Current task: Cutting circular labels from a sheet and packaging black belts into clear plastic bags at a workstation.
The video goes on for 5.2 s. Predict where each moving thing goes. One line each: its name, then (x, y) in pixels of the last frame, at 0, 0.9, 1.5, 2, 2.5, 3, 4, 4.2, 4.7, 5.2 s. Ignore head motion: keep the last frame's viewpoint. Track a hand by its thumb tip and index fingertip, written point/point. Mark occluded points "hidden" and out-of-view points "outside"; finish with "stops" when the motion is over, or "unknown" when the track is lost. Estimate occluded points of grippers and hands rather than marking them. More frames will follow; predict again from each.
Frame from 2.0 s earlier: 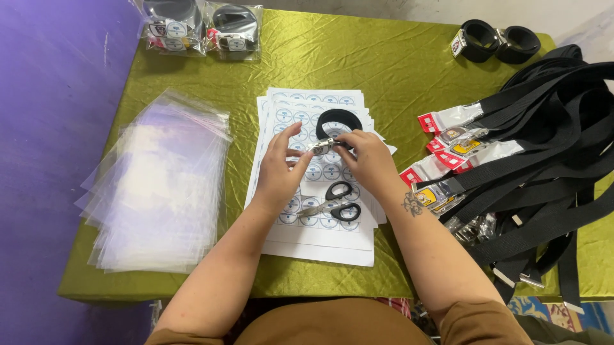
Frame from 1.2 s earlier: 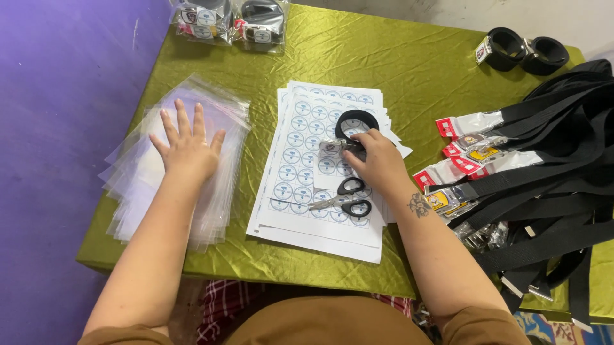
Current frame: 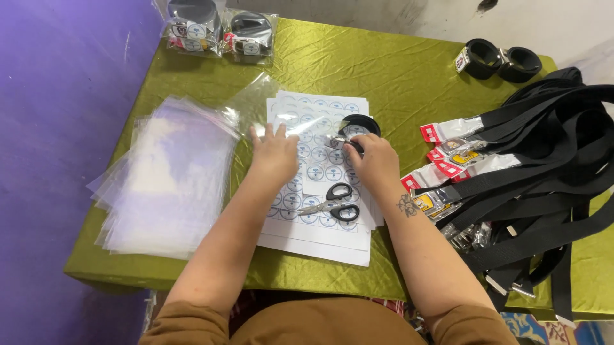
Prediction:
coiled black belt with metal buckle: (357, 134) (356, 134) (353, 136) (352, 137) (325, 141) (329, 135) (342, 132) (337, 133) (328, 137) (332, 136)
clear plastic bag: (276, 117) (273, 112) (272, 109) (273, 106) (283, 104) (291, 99) (288, 104) (289, 106) (284, 107) (289, 104)
left hand: (291, 158)/(296, 144) (290, 145)/(299, 137) (290, 142)/(297, 137) (290, 140)/(297, 129) (291, 141)/(296, 122) (298, 138)/(305, 120) (302, 145)/(313, 120) (303, 146)/(315, 120) (301, 150)/(311, 115) (304, 149)/(319, 118)
right hand: (347, 146)/(352, 142) (350, 152)/(352, 144) (351, 152)/(353, 145) (352, 151)/(355, 145) (332, 152)/(329, 143) (334, 147)/(338, 141) (341, 144)/(347, 141) (338, 146)/(343, 144) (331, 151)/(334, 147) (333, 146)/(336, 144)

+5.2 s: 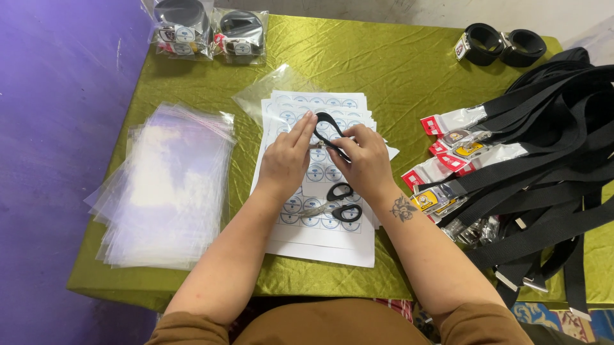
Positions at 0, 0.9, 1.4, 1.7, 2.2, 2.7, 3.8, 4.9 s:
coiled black belt with metal buckle: (329, 135) (329, 134) (326, 137) (331, 137) (327, 137) (320, 140) (327, 135) (319, 121)
clear plastic bag: (283, 105) (277, 97) (272, 102) (279, 102) (265, 105) (265, 99) (313, 116) (330, 130)
left hand: (301, 150)/(315, 118) (316, 154)/(333, 130) (317, 155)/(336, 136) (333, 159)/(329, 123) (282, 123)/(292, 114) (297, 133)/(291, 116) (330, 150)/(338, 142) (319, 141)/(324, 130)
right hand: (331, 146)/(334, 144) (332, 145)/(335, 147) (325, 152)/(334, 153) (327, 150)/(335, 147) (325, 150)/(333, 148) (322, 155)/(326, 150) (329, 150)/(336, 145) (326, 151)/(324, 140)

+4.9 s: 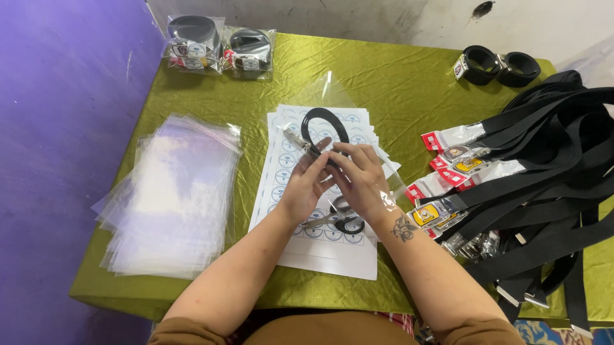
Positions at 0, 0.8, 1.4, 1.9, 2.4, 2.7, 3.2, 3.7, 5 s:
clear plastic bag: (334, 144) (330, 156) (330, 154) (336, 158) (330, 156) (331, 158) (340, 154) (337, 153) (345, 122)
left hand: (323, 154)/(328, 144) (275, 142)/(305, 134) (269, 138)/(306, 129) (280, 142)/(313, 135) (274, 140)/(307, 130) (278, 144)/(313, 136) (302, 144)/(316, 142) (305, 144)/(311, 145) (266, 134)/(261, 122)
right hand: (330, 164)/(328, 154) (318, 173)/(323, 160) (321, 170)/(321, 150) (325, 168)/(324, 157) (328, 167)/(324, 157) (325, 171)/(323, 163) (328, 164)/(325, 158) (327, 167)/(321, 158) (399, 109)/(410, 97)

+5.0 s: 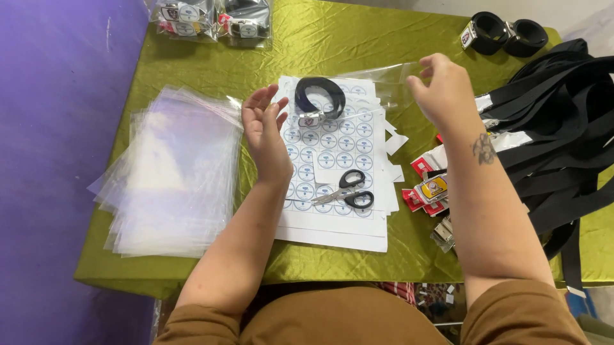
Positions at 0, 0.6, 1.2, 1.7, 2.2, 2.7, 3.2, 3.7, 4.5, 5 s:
black-handled scissors: (343, 193) (346, 188) (406, 116) (399, 136) (405, 136) (404, 135) (357, 168) stops
paper piece with round blue label: (335, 167) (335, 167) (336, 164) (346, 127) (361, 138) (350, 128) (337, 120) (347, 131) (351, 134) (346, 129)
left hand: (273, 106)/(266, 93) (325, 167)/(317, 144) (328, 177)/(311, 149) (336, 134)/(336, 128) (346, 136)/(348, 137) (347, 133)/(345, 131) (337, 118)/(335, 112) (343, 132)/(341, 125) (343, 138)/(341, 129) (343, 134)/(341, 123)
right hand: (410, 78)/(420, 66) (359, 186)/(356, 181) (404, 131)/(390, 129) (375, 155)/(381, 143) (377, 152)/(390, 145) (379, 149)/(388, 146) (359, 194)/(336, 184) (356, 192)/(340, 180) (357, 192)/(344, 179) (349, 187)/(348, 187)

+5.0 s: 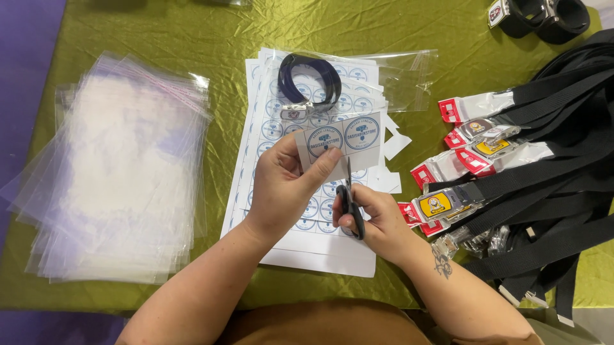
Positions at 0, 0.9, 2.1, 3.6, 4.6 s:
black-handled scissors: (349, 196) (351, 193) (349, 199) (355, 194) (405, 174)
paper piece with round blue label: (339, 146) (342, 150) (339, 166) (346, 177) (321, 151)
left hand: (334, 155)/(333, 137) (336, 158)/(333, 142) (333, 155)/(331, 157) (343, 167)/(340, 168) (345, 155)/(335, 143)
right hand: (336, 220)/(336, 212) (336, 213)/(341, 211) (336, 219)/(340, 216) (339, 215)/(341, 219) (362, 180)/(378, 175)

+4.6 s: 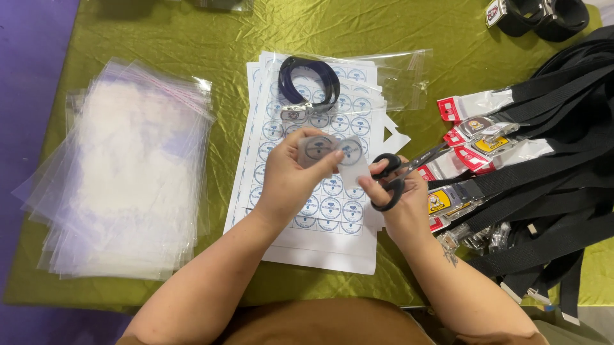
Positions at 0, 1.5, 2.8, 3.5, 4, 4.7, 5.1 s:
black-handled scissors: (403, 172) (352, 202) (353, 200) (352, 198) (350, 194) (348, 190) (349, 189)
paper piece with round blue label: (319, 150) (339, 159) stops
single round blue label cutout: (353, 165) (323, 206) stops
left hand: (342, 153)/(334, 142) (341, 160)/(335, 161) (344, 163)/(341, 163) (341, 163)/(339, 163) stops
right hand: (360, 179)/(376, 173) (346, 226)/(328, 205) (348, 225)/(331, 204) (345, 223)/(332, 209) (341, 220)/(333, 211) (333, 215)/(335, 214) (334, 214)/(337, 214)

